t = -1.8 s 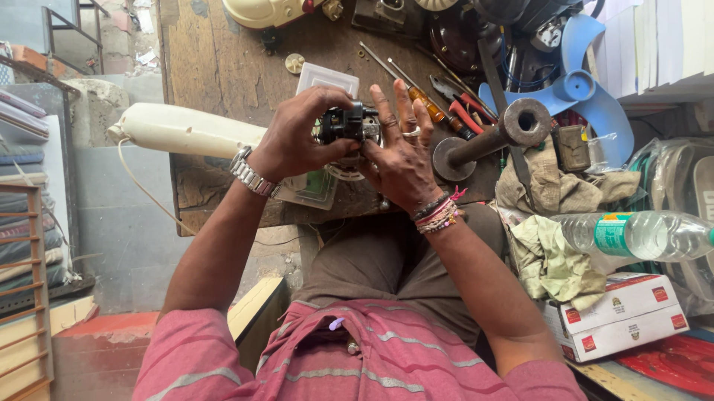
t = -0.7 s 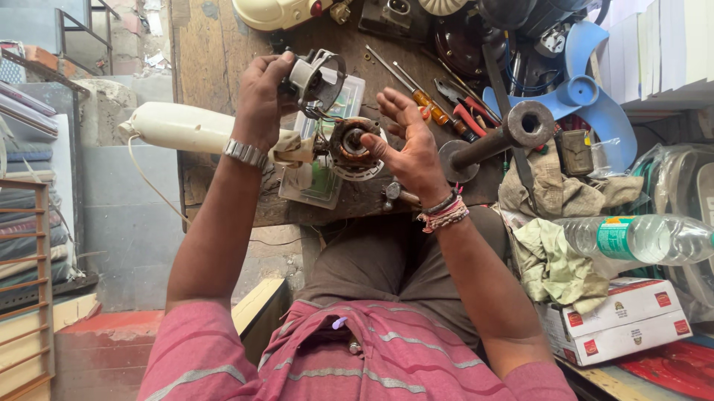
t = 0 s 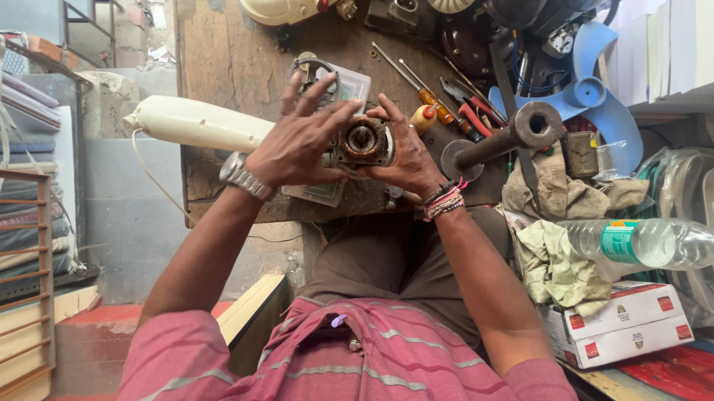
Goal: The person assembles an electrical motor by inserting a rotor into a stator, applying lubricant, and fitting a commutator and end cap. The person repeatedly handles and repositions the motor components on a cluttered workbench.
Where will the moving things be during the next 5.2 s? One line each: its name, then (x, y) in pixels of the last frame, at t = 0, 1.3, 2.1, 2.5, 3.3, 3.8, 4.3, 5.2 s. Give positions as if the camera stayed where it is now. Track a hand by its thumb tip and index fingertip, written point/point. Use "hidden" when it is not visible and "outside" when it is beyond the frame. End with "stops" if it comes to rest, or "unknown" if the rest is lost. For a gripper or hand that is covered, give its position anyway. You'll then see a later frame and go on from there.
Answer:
rotor with steel shaft: (361, 138) (361, 138) (360, 136) (420, 126) (474, 193) (466, 180) (458, 185) (445, 190)
copper-wound stator: (361, 140) (362, 137) (359, 145) (363, 141) (366, 137) (363, 135) (361, 140) (351, 120)
left hand: (344, 178)/(354, 100) (350, 170)/(365, 93) (350, 171)/(362, 86) (353, 175)/(360, 77) (366, 175)/(351, 113) (358, 168)/(365, 87) (348, 172)/(373, 93) (353, 156)/(342, 65)
right hand: (362, 175)/(383, 97) (365, 169)/(376, 103) (364, 127)/(359, 116) (474, 114)/(470, 110) (525, 193)/(518, 189) (507, 194)/(504, 189) (492, 198)/(496, 194) (416, 179)/(422, 164)

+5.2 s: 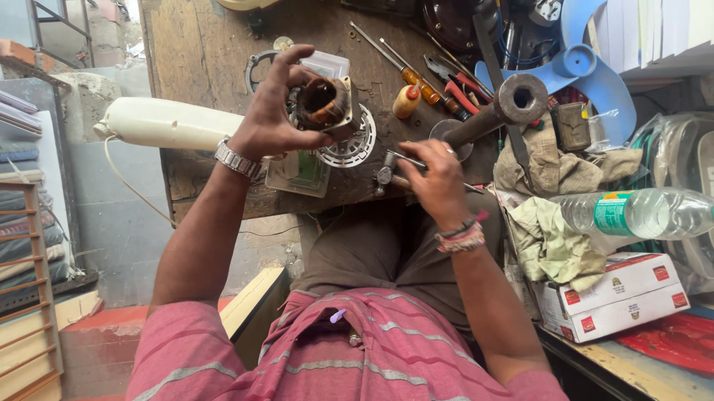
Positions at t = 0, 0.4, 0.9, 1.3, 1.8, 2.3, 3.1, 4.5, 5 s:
rotor with steel shaft: (431, 170) (443, 175) (443, 175) (443, 175) (443, 175) (445, 175) (430, 161) (311, 127) (319, 124)
copper-wound stator: (325, 105) (298, 87) (296, 88) (312, 90) (334, 122) (339, 127) (336, 128) (322, 134) (322, 134)
left hand: (331, 143)/(309, 47) (303, 122)/(264, 34) (302, 124)/(260, 32) (315, 129)/(277, 36) (332, 152)/(330, 66) (333, 160)/(340, 80) (335, 162)/(339, 78) (283, 101)/(241, 40) (279, 103)/(243, 39)
right hand: (400, 161)/(404, 146) (345, 135)/(342, 123) (365, 125)/(370, 121) (420, 139)/(422, 134) (473, 177)/(483, 163) (455, 184)/(462, 176) (450, 161)/(458, 154) (304, 123)/(318, 113) (315, 124)/(328, 111)

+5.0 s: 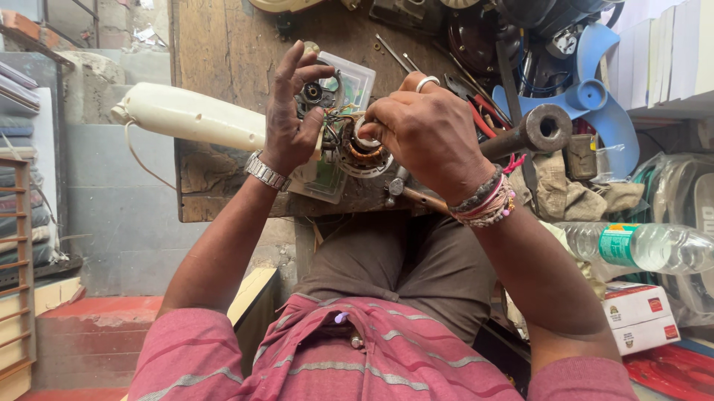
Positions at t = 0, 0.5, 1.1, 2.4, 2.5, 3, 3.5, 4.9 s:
rotor with steel shaft: (366, 136) (365, 139) (367, 138) (369, 138) (369, 138) (380, 130) (380, 131) (376, 140)
copper-wound stator: (363, 145) (363, 145) (361, 147) (371, 146) (369, 145) (380, 136) (381, 136) (374, 145)
white fan stand with motor housing: (216, 123) (218, 117) (207, 114) (232, 105) (229, 103) (236, 117) (235, 116) (231, 124)
left hand: (315, 108)/(295, 43) (317, 109)/(298, 44) (353, 161)/(355, 96) (350, 167)/(355, 83) (347, 165)/(353, 84) (358, 160)/(379, 79) (357, 160)/(378, 86) (357, 161)/(373, 76)
right hand: (360, 135)/(375, 123) (358, 142)/(370, 131) (361, 134)/(373, 124) (375, 194)/(417, 116) (361, 194)/(403, 119) (374, 178)/(408, 108) (380, 172)/(395, 113) (375, 134)/(376, 116)

